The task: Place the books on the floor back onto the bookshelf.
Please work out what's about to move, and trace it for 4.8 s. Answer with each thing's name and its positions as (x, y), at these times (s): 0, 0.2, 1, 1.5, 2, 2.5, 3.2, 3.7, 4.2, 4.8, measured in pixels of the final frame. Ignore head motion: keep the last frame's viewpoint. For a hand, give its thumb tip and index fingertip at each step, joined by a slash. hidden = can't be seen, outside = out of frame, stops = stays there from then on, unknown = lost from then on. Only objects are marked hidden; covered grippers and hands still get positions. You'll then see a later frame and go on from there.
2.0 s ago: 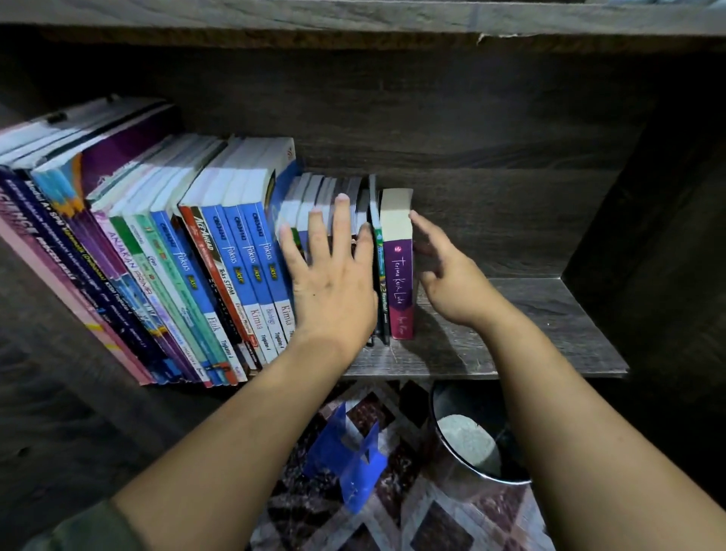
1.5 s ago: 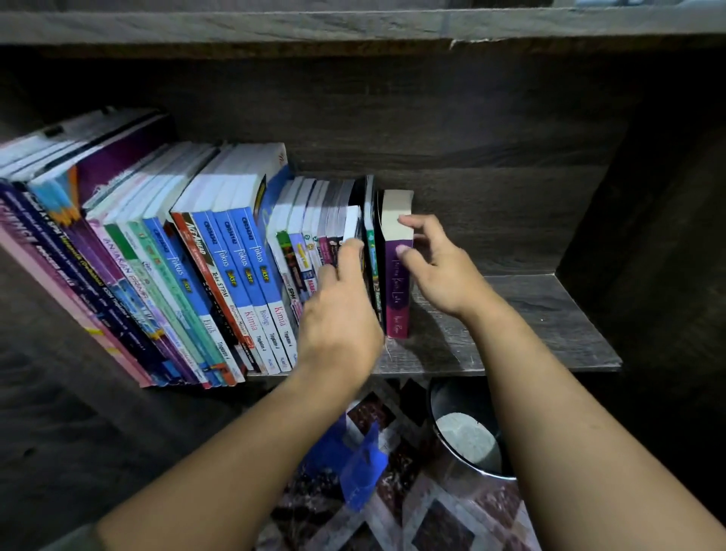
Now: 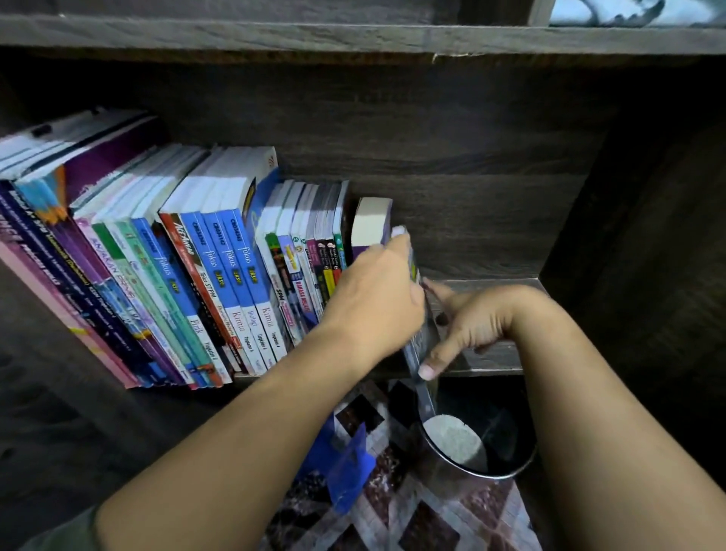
thin grey-spined paperback: (417, 318) (396, 255) (358, 216) stops
thin green paperback: (340, 239) (340, 239) (340, 239) (317, 219) (293, 309) (199, 278) (254, 303) (277, 293) (277, 263) (277, 263)
bunch of small paperbacks with purple novel: (335, 250) (335, 250) (335, 250) (335, 250) (335, 250) (335, 250) (360, 255) (337, 260) (332, 264) (332, 264)
left hand: (408, 271)/(407, 221) (403, 271)/(398, 217) (318, 270)/(329, 213) (339, 277)/(330, 236) (293, 290)/(288, 196) (234, 313)/(242, 226) (271, 278)/(272, 198) (279, 297)/(272, 230) (271, 312)/(263, 222) (274, 266)/(241, 194)
right hand: (430, 372)/(414, 290) (391, 336)/(405, 257) (357, 261)/(350, 218) (354, 265)/(356, 220) (336, 277)/(338, 207) (292, 271)/(294, 228) (332, 271)/(350, 216) (338, 288)/(357, 196) (360, 339)/(395, 287) (327, 280)/(378, 200)

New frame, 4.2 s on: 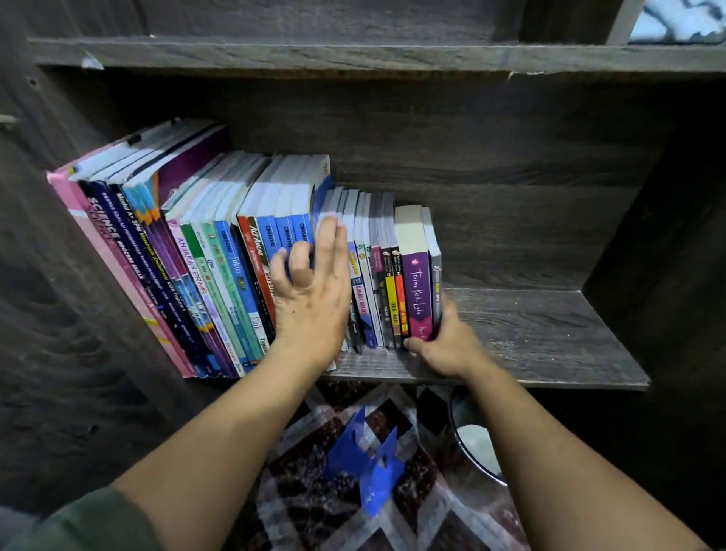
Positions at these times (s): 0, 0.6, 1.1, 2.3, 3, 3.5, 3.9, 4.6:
thin grey-spined paperback: (434, 267) (434, 267) (434, 267) (445, 226) hidden hidden hidden hidden
thin green paperback: (351, 273) (351, 273) (351, 273) (352, 246) (459, 255) (560, 273) (578, 271) (563, 274)
bunch of small paperbacks with purple novel: (394, 270) (394, 270) (394, 270) (395, 260) (501, 261) (596, 279) (610, 279) (590, 275)
left hand: (323, 312)/(323, 226) (332, 268)/(310, 200) (318, 255)/(301, 199) (313, 266)/(301, 197) (411, 324)/(412, 276) (459, 350)/(447, 317) stops
right hand: (403, 343)/(438, 293) (378, 283)/(432, 208) (367, 274)/(401, 216) (350, 272)/(416, 216) (461, 277)/(532, 240) (571, 278)/(657, 248) (576, 274)/(711, 268) (588, 256)/(648, 220)

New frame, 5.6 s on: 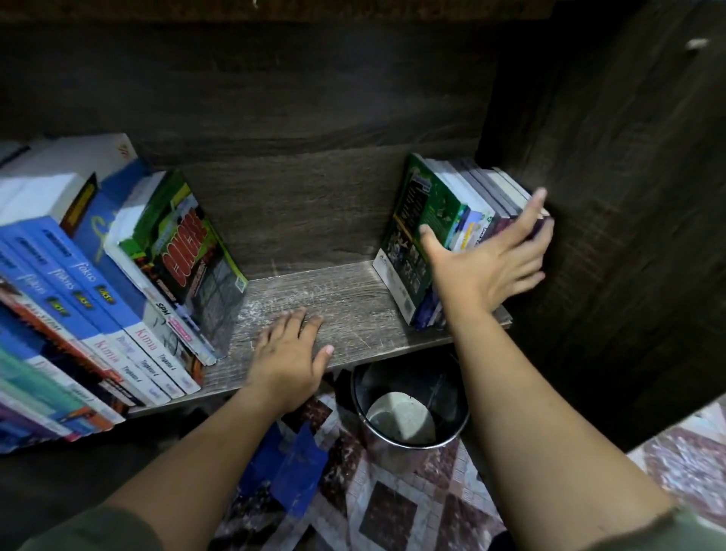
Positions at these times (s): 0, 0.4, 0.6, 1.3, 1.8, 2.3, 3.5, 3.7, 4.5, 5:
bunch of blue Fokus textbooks: (91, 284) (91, 284) (91, 284) (91, 284) (99, 273) (106, 265) (291, 234) (358, 230) (398, 238) (429, 229)
left hand: (329, 340)/(320, 308) (260, 269)/(261, 243) (70, 205)/(68, 178) outside outside outside (176, 314)/(154, 252) (255, 342)/(246, 301) (309, 370)/(297, 322) outside
right hand: (424, 225)/(540, 196) (353, 208)/(367, 183) (252, 254)/(255, 229) (86, 290)/(120, 206) (64, 317)/(101, 218) (53, 338)/(108, 225) (236, 255)/(315, 205) (314, 240)/(395, 203) (384, 229)/(402, 169) (161, 299)/(150, 257)

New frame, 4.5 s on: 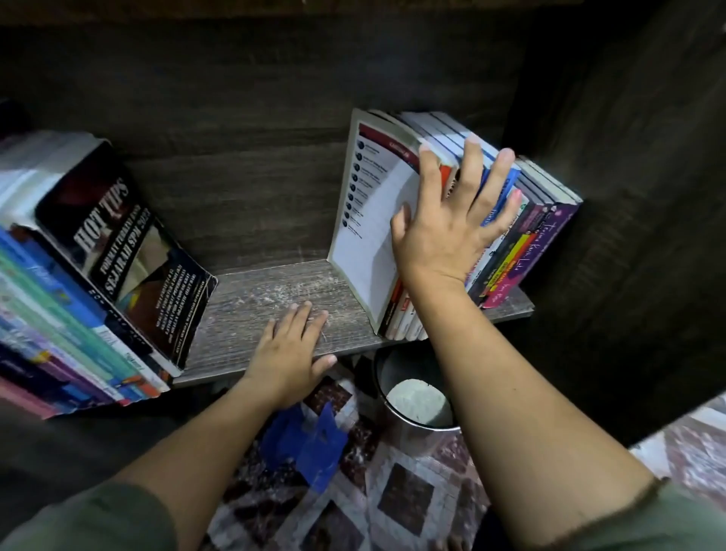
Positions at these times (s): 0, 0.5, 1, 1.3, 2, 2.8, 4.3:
bunch of blue Fokus textbooks: (420, 227) (449, 219) stops
bunch of green and white workbooks: (85, 278) (85, 278) (85, 278) (45, 275) (93, 258) (249, 237) (387, 247)
bunch of tall pink and dark books: (28, 369) (28, 369) (28, 369) (28, 369) outside (158, 238) (292, 235)
left hand: (335, 350)/(323, 305) (10, 186)/(5, 157) outside outside outside (190, 265)/(53, 185) (337, 320)/(267, 227)
right hand: (410, 215)/(430, 156) (206, 277)/(196, 238) (1, 331)/outside (11, 314)/outside (39, 277)/(50, 170) (194, 255)/(213, 178) (357, 188)/(355, 164)

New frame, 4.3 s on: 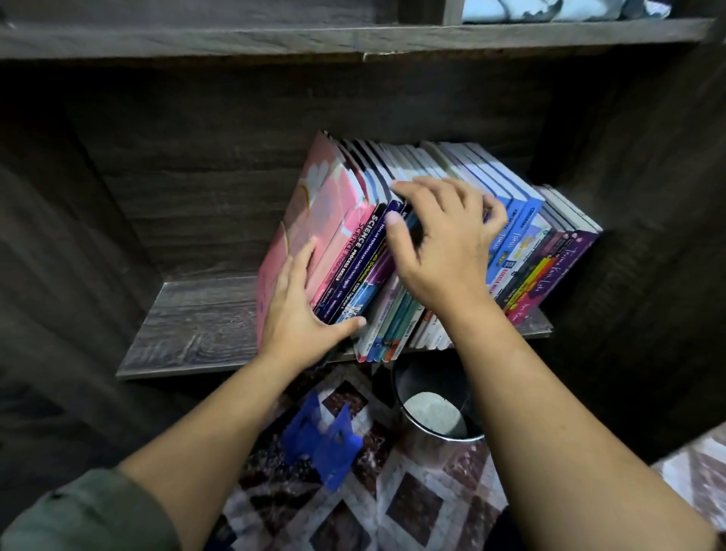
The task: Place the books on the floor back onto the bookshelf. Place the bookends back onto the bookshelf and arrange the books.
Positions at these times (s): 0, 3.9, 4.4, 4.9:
bunch of tall pink and dark books: (329, 244) (317, 263) stops
blue metal bookend: (337, 451) hidden (339, 529) (322, 458)

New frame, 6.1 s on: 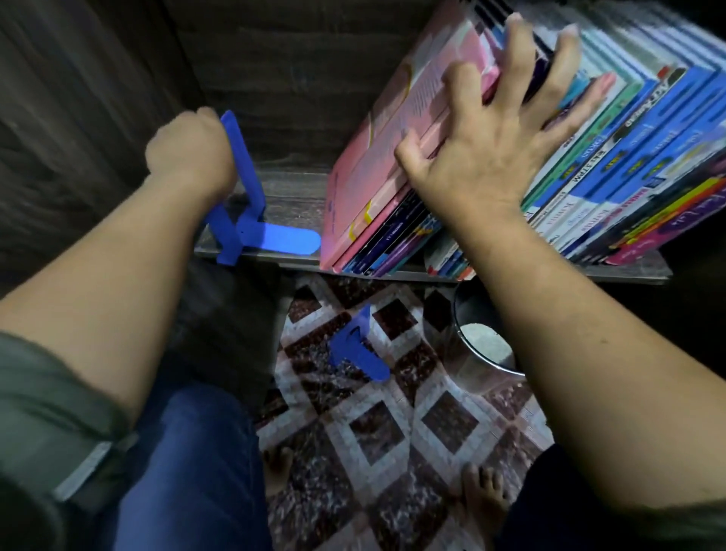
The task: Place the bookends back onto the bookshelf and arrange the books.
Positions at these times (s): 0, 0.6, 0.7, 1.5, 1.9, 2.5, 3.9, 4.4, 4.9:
bunch of tall pink and dark books: (408, 153) (408, 153) (408, 153) (408, 153) (408, 153) (410, 140) (270, 102) (207, 103) (183, 99)
blue metal bookend: (244, 210) (247, 188) (243, 187) (225, 180) (238, 191) (205, 172) stops
left hand: (219, 154)/(201, 129) (209, 116)/(202, 106) (207, 113)/(201, 108) (189, 125)/(180, 112) (242, 127)/(220, 80) (475, 205)/(420, 92) (265, 39)/(156, 27) unknown
right hand: (422, 133)/(462, 88) (422, 136)/(462, 90) (421, 132)/(463, 90) (420, 135)/(462, 90) (422, 121)/(459, 91) (551, 22)/(531, 30) (297, 284)/(335, 179) (249, 249)/(273, 155) (231, 252)/(257, 157)

